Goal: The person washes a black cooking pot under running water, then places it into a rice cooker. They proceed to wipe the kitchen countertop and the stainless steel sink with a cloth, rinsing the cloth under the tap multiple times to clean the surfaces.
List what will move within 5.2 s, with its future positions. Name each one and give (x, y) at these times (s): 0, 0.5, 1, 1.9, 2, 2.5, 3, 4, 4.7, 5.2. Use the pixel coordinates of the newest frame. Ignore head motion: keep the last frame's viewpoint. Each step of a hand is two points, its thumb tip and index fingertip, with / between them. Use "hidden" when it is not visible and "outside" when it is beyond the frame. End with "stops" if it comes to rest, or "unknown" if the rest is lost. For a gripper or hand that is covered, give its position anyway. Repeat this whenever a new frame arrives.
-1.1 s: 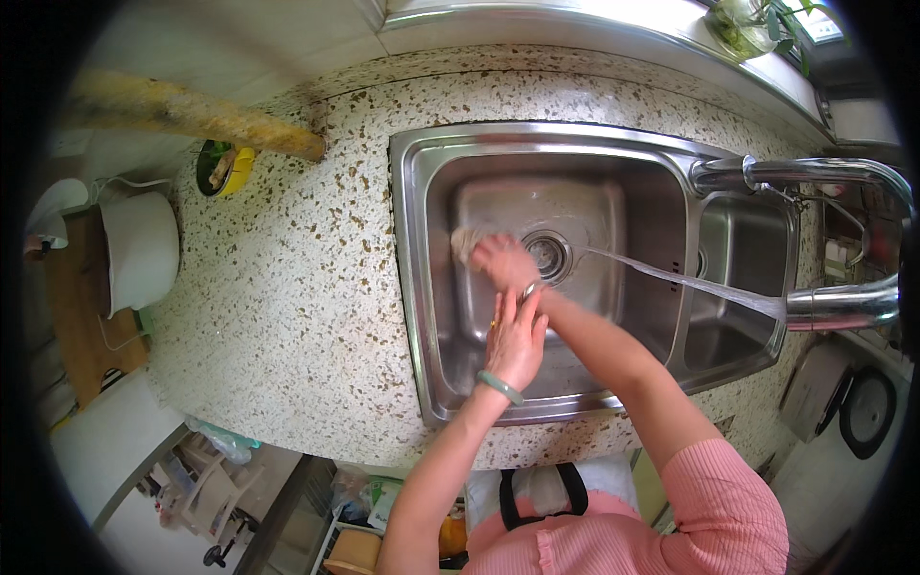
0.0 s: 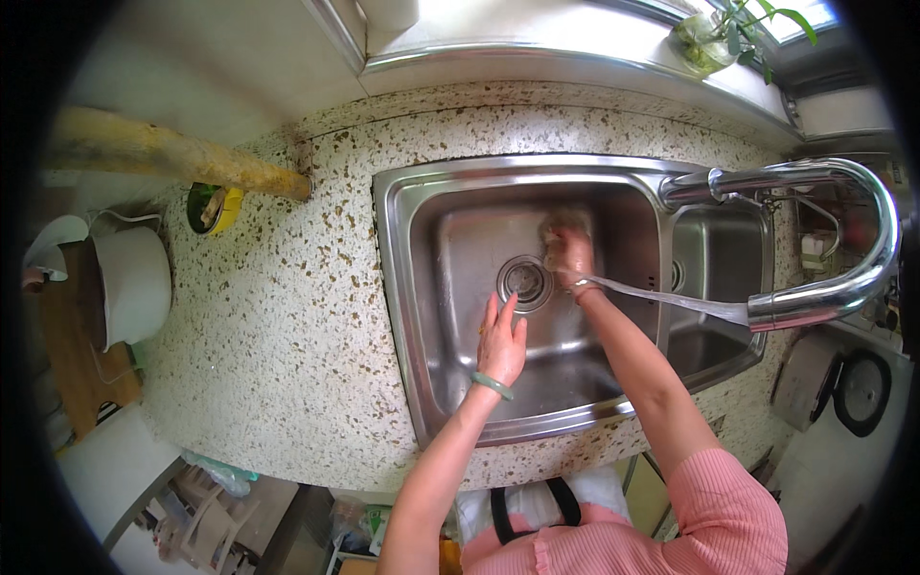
beige cleaning cloth: (561, 236) (464, 229) (553, 290) (524, 206) (552, 200) (481, 205) (443, 267) (485, 327) (564, 263) (549, 293)
left hand: (522, 322)/(512, 296) (493, 331)/(478, 304) (523, 331)/(514, 308) (521, 240)/(528, 224) (547, 235)/(550, 217) (491, 273)/(496, 257) (479, 341)/(487, 338) (509, 346)/(509, 328) (539, 275)/(565, 275) (548, 268)/(559, 255)
right hand: (554, 242)/(551, 232) (458, 260)/(448, 239) (565, 267)/(560, 265) (548, 218)/(540, 198) (578, 211)/(567, 186) (503, 217)/(492, 197) (443, 326)/(437, 311) (476, 356)/(473, 349) (582, 269)/(573, 257) (548, 300)/(546, 283)

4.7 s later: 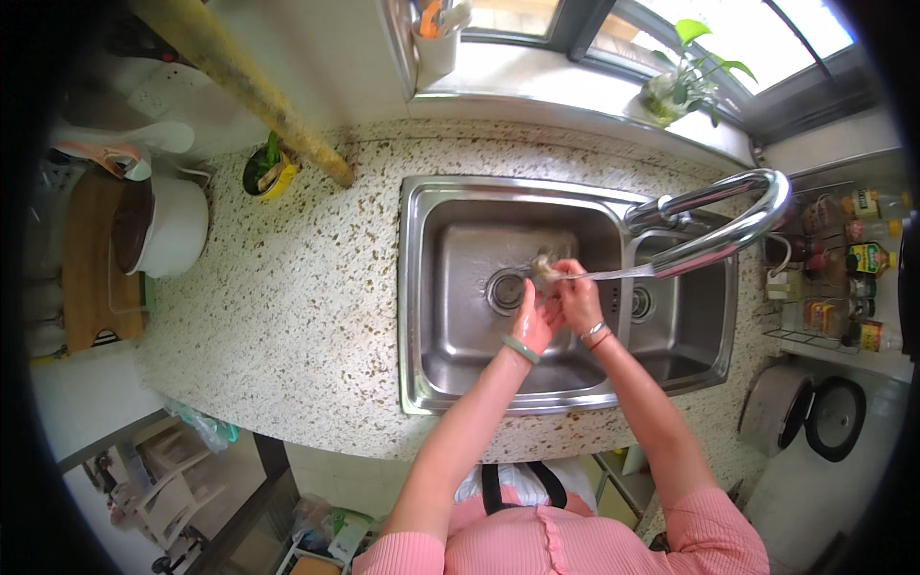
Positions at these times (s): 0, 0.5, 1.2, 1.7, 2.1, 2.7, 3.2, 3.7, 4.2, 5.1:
beige cleaning cloth: (546, 272) (530, 294) (531, 285) (536, 287) (548, 308) (518, 272) (561, 304) (538, 309) (508, 329) (537, 305)
left hand: (525, 281)/(548, 287) (532, 274)/(543, 267) (532, 268)/(536, 283) (531, 267)/(536, 281) (529, 283)/(537, 291) (501, 273)/(510, 279) (556, 275)/(569, 289) (551, 313)/(554, 328) (526, 349)/(516, 344) (561, 332)/(547, 343)
right hand: (560, 279)/(554, 268) (529, 297)/(528, 282) (534, 265)/(535, 275) (532, 264)/(536, 275) (541, 255)/(543, 270) (545, 271)/(551, 268) (566, 281)/(563, 270) (530, 298)/(520, 291) (490, 285)/(490, 303) (524, 281)/(509, 273)

